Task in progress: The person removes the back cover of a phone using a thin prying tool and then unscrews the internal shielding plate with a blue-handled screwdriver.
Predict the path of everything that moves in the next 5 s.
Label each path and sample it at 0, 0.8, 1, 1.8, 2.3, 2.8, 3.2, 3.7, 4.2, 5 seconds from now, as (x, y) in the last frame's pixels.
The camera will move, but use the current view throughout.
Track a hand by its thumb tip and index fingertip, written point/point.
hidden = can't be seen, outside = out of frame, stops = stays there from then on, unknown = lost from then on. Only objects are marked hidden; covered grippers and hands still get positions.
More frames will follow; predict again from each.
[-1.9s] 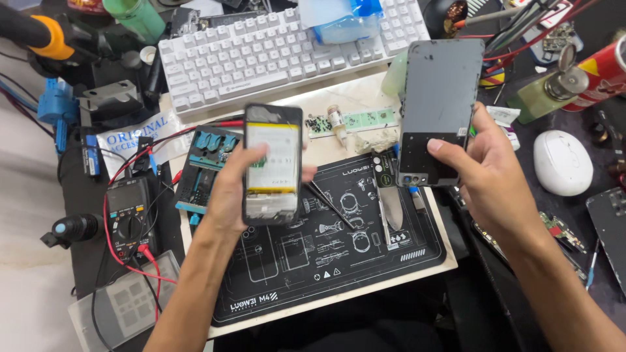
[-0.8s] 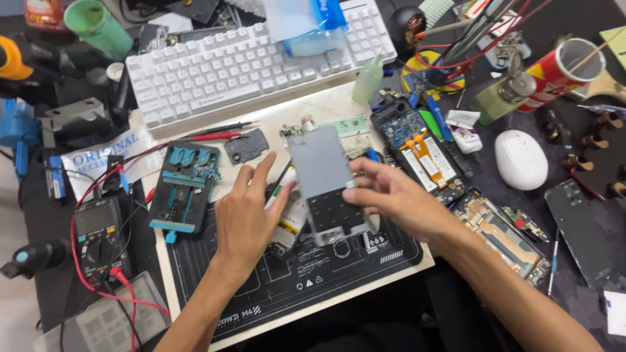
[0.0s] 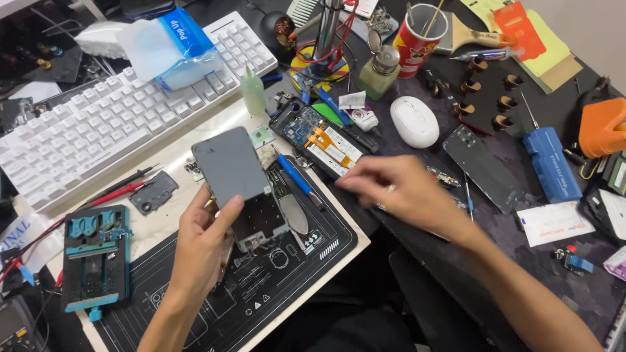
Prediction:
grey and black phone back cover: (240, 188) (407, 166) (430, 165) (308, 192) (295, 234) (280, 240) (282, 238) (280, 235) stops
blue-handled electric screwdriver tool: (552, 164) (567, 168) (559, 171) (483, 165) (334, 242) (296, 218) (299, 213) (296, 209) (290, 204) (296, 204)
white computer mouse: (414, 121) (414, 121) (414, 121) (414, 121) (414, 121) (414, 121) (421, 125) (419, 126) (426, 122) (419, 126)
left hand: (237, 203)/(238, 176) (423, 174)/(425, 156) (445, 167)/(442, 152) (321, 188)/(338, 174) (296, 235)/(314, 218) (281, 235)/(313, 222) (279, 233)/(305, 217) (279, 229)/(304, 210) (273, 227)/(294, 201) (276, 227)/(300, 208)
right hand: (350, 185)/(345, 185) (534, 158)/(575, 129) (528, 162)/(565, 153) (472, 182)/(468, 151) (336, 217)/(323, 202) (390, 153)/(391, 130) (406, 141)/(413, 109) (403, 142)/(408, 111) (409, 138)/(415, 105) (403, 141)/(410, 110)

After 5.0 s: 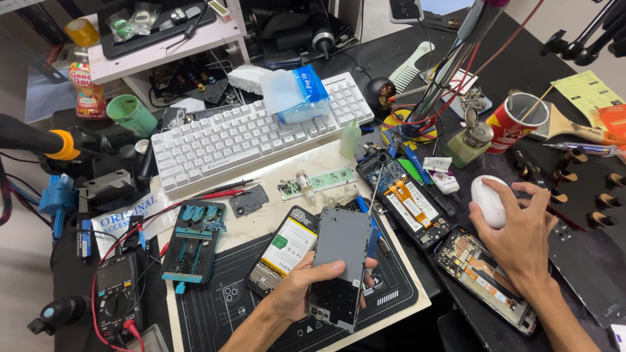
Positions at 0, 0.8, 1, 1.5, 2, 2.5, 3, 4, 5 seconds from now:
white computer mouse: (493, 201) (497, 199) (497, 199) (498, 201) (510, 200) (506, 202) (504, 201) stops
left hand: (339, 263)/(361, 251) (341, 266)/(366, 260) (340, 265)/(367, 263) (343, 265)/(370, 263) (342, 266)/(365, 261) (343, 266)/(366, 262) (344, 266)/(368, 263) (350, 267)/(372, 257) (346, 268)/(367, 249)
right hand: (473, 213)/(486, 184) (479, 209)/(495, 182) (478, 210)/(492, 181) (478, 211)/(490, 184) (487, 211)/(496, 185) (484, 212)/(495, 185) (482, 212)/(493, 185) (483, 210)/(497, 186) (484, 210)/(499, 191)

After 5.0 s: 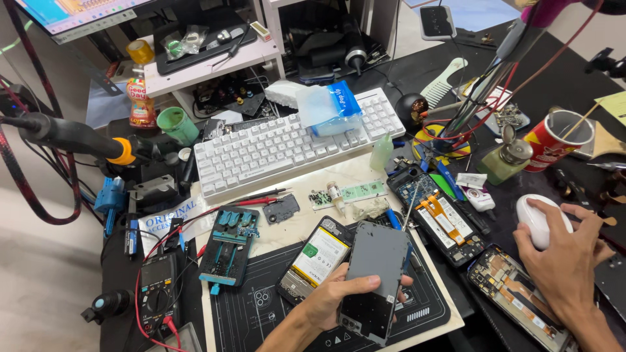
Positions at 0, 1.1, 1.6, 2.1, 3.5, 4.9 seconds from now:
grey and black phone back cover: (373, 282) (374, 284) (366, 285) (364, 281) (315, 254) (317, 256)
blue-handled electric screwdriver tool: (407, 259) (406, 271) (400, 268) (397, 268) (435, 271) (431, 280)
white computer mouse: (542, 220) (551, 232) (535, 224) stops
left hand: (376, 279)/(396, 263) (376, 281)/(400, 276) (370, 280)/(397, 279) (366, 280)/(392, 272) (324, 247)/(330, 247) (325, 252)/(330, 253)
right hand: (519, 231)/(536, 213) (431, 283)/(430, 251) (518, 227)/(534, 200) (459, 248)/(464, 220) (422, 291)/(425, 242) (420, 299)/(421, 253)

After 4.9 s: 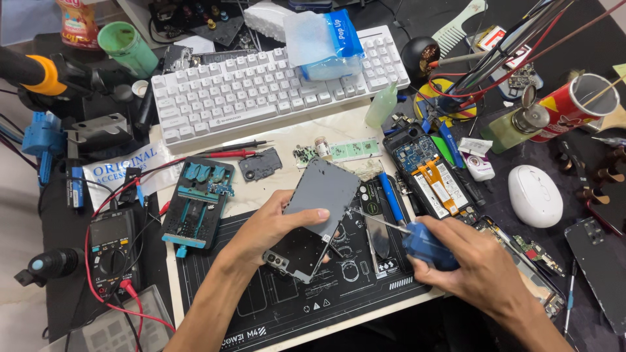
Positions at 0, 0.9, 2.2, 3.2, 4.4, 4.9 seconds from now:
blue-handled electric screwdriver tool: (429, 246) (425, 247) (411, 258) (422, 247) (408, 262) (406, 260)
left hand: (322, 216)/(325, 215) (323, 215)/(323, 211) (320, 207)/(325, 205) (322, 211)/(326, 209) (318, 207)/(325, 206) (317, 204)/(324, 200)
right hand: (415, 264)/(422, 220) (412, 266)/(418, 222) (400, 279)/(402, 233) (410, 264)/(416, 221) (399, 282)/(399, 237) (396, 280)/(396, 235)

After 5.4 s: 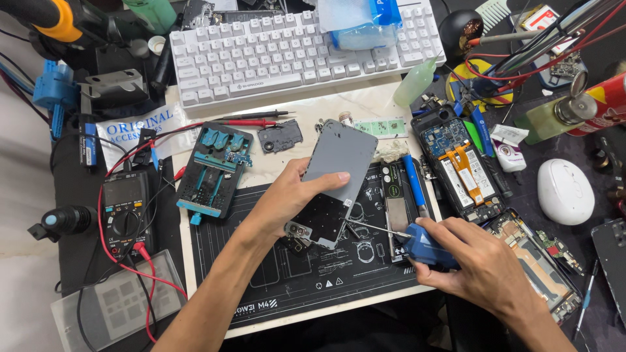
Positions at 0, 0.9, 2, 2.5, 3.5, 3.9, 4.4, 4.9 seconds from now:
grey and black phone back cover: (333, 184) (332, 182) (328, 177) (326, 176) (325, 174) (321, 171) (329, 177) (330, 177)
left hand: (344, 180)/(348, 176) (343, 176)/(348, 174) (338, 170)/(342, 164) (337, 168)/(341, 163) (335, 167)/(339, 165) (331, 162)/(337, 160) (339, 170)/(342, 166) (340, 171)/(344, 171)
right hand: (417, 266)/(423, 218) (418, 265)/(422, 217) (414, 273)/(416, 226) (414, 273)/(416, 227) (413, 276)/(413, 229) (415, 270)/(417, 223) (419, 265)/(427, 217) (422, 266)/(425, 215)

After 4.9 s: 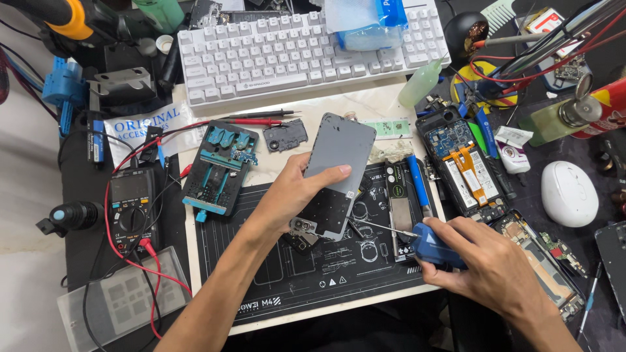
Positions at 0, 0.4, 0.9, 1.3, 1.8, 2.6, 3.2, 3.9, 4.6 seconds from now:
grey and black phone back cover: (335, 176) (334, 177) (333, 173) (320, 140) (323, 139) (324, 139) (320, 138) (323, 139) (326, 141)
blue-handled electric screwdriver tool: (437, 246) (437, 246) (433, 253) (446, 238) (447, 231) (450, 232) (446, 233) stops
left hand: (345, 170)/(348, 171) (346, 172)/(349, 170) (342, 168)/(346, 165) (339, 161)/(331, 136) (345, 164)/(335, 138) (346, 164)/(336, 139) (344, 162)/(333, 140) (345, 164)/(336, 141) (349, 165)/(339, 142)
right hand: (425, 265)/(429, 215) (422, 264)/(429, 214) (423, 272)/(423, 222) (430, 251)/(437, 216) (429, 243)/(446, 207) (431, 244)/(446, 208) (429, 246)/(444, 208) stops

